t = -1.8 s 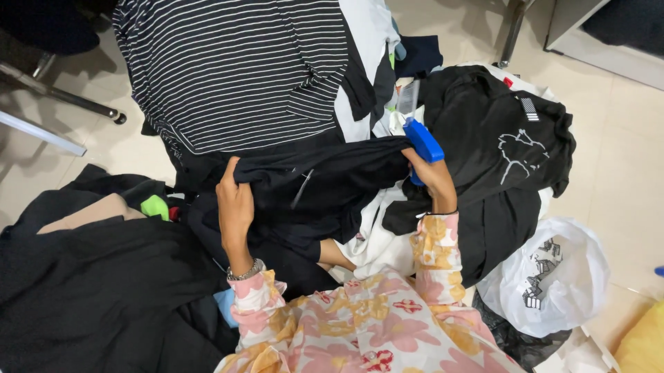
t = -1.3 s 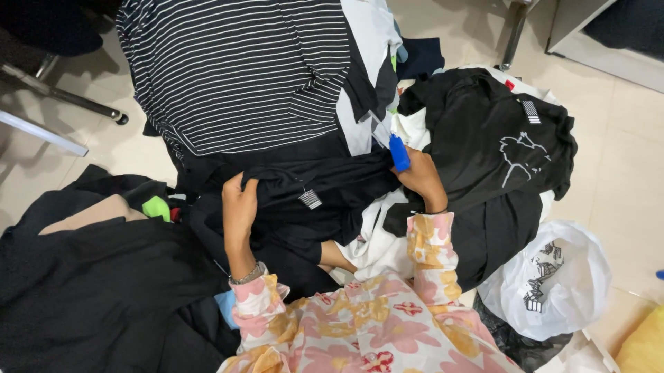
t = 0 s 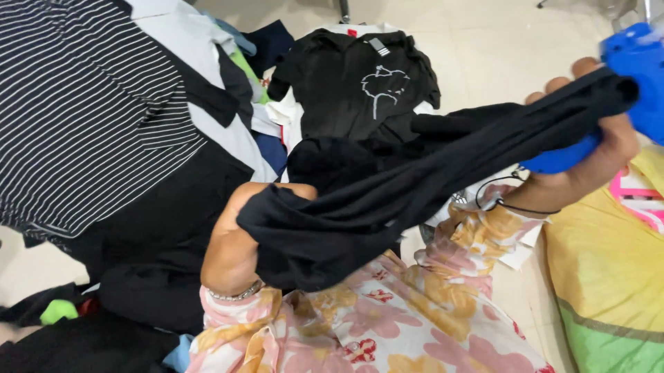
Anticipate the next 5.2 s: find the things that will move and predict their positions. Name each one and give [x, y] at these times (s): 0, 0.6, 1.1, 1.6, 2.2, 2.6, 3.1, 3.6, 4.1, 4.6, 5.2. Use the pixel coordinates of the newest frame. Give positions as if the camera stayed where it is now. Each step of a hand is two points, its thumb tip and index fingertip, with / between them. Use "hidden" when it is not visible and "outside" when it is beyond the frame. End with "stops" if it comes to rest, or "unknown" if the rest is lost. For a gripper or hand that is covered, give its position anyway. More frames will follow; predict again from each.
plain black shirt with hang tag: [399, 192] [452, 197] [538, 153] [402, 116] [373, 137] [377, 121] stops
blue tagging gun: [628, 93] outside outside outside [481, 53] [474, 34] [445, 47] [426, 63] [406, 85] [412, 90] [268, 130]
left hand: [267, 220]/[285, 198] [295, 162]/[317, 146] [334, 71]/[370, 47] [331, 32]/[341, 29] [311, 41]/[313, 51] [324, 21]/[325, 38] [335, 34]/[325, 31] [394, 77]/[372, 69] [388, 99]/[370, 94] [380, 132]/[371, 111] [254, 181]/[239, 163]
right hand: [601, 105]/[587, 71] outside outside [586, 7]/outside [461, 54]/[469, 59] [455, 39]/[458, 43] [433, 48]/[442, 54] [412, 57]/[409, 60] [394, 90]/[392, 89] [394, 94]/[397, 92] [254, 137]/[254, 139]

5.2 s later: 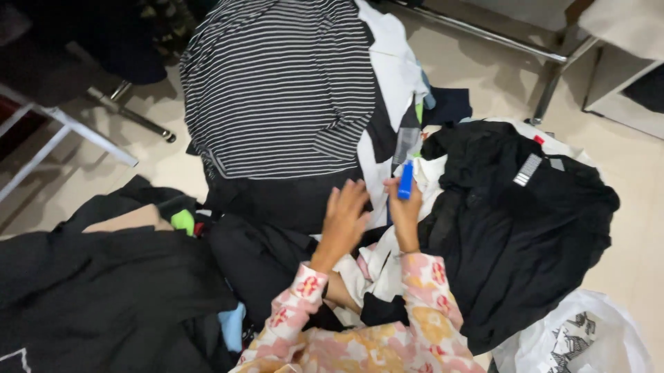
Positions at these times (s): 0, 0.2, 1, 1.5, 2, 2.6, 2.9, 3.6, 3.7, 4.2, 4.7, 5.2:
blue tagging gun: [406, 181] [372, 176] [387, 178] [390, 187] [440, 186] [495, 217] [510, 227] [428, 192] [433, 189] [433, 179] [398, 173] [420, 194]
black-and-white striped T-shirt: [282, 88] [282, 88] [282, 89] [282, 106] [308, 114] [337, 132] [337, 140] [321, 142] [321, 141] [321, 174] [323, 174] [328, 204]
left hand: [369, 215]/[367, 193] [327, 195]/[314, 174] [274, 164]/[268, 164] [354, 196]/[345, 193] [334, 206]/[301, 208] [309, 200]/[277, 189] [299, 195]/[286, 193] [285, 180]/[276, 176] [288, 186]/[289, 179] [279, 215]/[251, 198] [280, 209]/[258, 193] [270, 245]/[266, 237]
right hand: [391, 180]/[389, 181] [354, 176]/[355, 178] [364, 182]/[373, 177] [372, 173]/[380, 176] [414, 181]/[429, 177] [470, 193]/[491, 197] [492, 196]/[512, 209] [409, 203]/[413, 202] [410, 198]/[418, 199] [409, 184]/[422, 176] [378, 176]/[393, 172] [417, 207]/[426, 202]

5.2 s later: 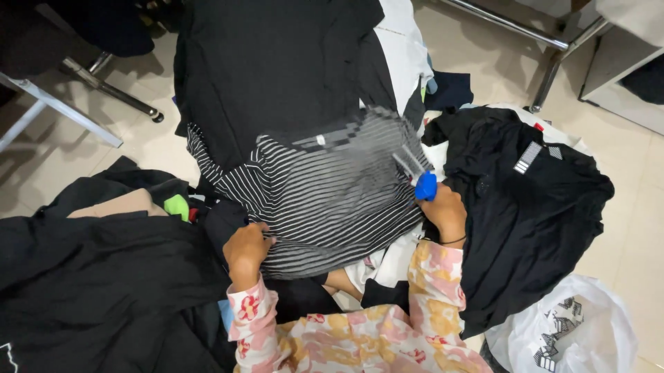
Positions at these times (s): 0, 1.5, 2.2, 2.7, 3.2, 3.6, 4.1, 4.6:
blue tagging gun: [425, 188] [408, 163] [466, 183] [558, 252] [608, 314] [605, 336] [588, 329] [603, 335]
striped paper hang tag: hidden hidden hidden hidden hidden hidden [563, 308] [588, 308]
left hand: [272, 240]/[267, 231] [318, 167]/[306, 142] [414, 188]/[407, 159] [515, 243]/[521, 209] [583, 303]/[611, 278] [581, 319]/[606, 315] [550, 305]/[573, 296] [587, 298]/[585, 299]
right hand: [422, 201]/[430, 195] [392, 161]/[399, 163] [450, 177]/[445, 178] [542, 237]/[534, 238] [596, 298]/[584, 295] [591, 326]/[590, 325] [572, 324]/[570, 319] [581, 328]/[579, 321]

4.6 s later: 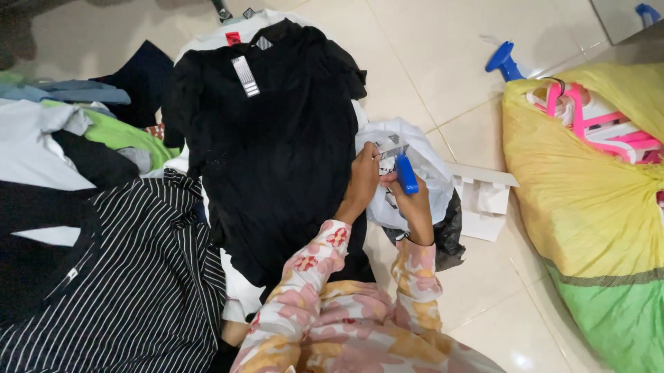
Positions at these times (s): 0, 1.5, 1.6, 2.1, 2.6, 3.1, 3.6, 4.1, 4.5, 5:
blue tagging gun: [406, 174] [247, 239] [236, 249] [198, 282] [159, 284] [152, 294] [149, 291] [145, 295] [150, 291] [150, 291]
black-and-white striped T-shirt: [135, 290] [135, 290] [135, 290] [135, 290] [135, 290] [143, 330] [143, 337] stops
striped paper hang tag: [385, 163] [203, 231] [191, 247] [160, 299] [130, 319] [130, 317] [129, 317] [128, 325] [134, 320] [134, 322]
left hand: [379, 157]/[378, 158] [209, 246]/[193, 238] [198, 252]/[178, 242] [146, 301]/[141, 294] [100, 327]/[92, 323] [63, 300]/[76, 297] [83, 311]/[85, 311] [96, 313]/[99, 312] stops
right hand: [392, 183]/[387, 181] [226, 261]/[224, 252] [218, 273]/[213, 265] [181, 312]/[181, 298] [139, 318]/[147, 291] [133, 323]/[133, 298] [133, 318]/[141, 305] [126, 323]/[138, 311] [130, 317]/[143, 307] [133, 317]/[144, 308]

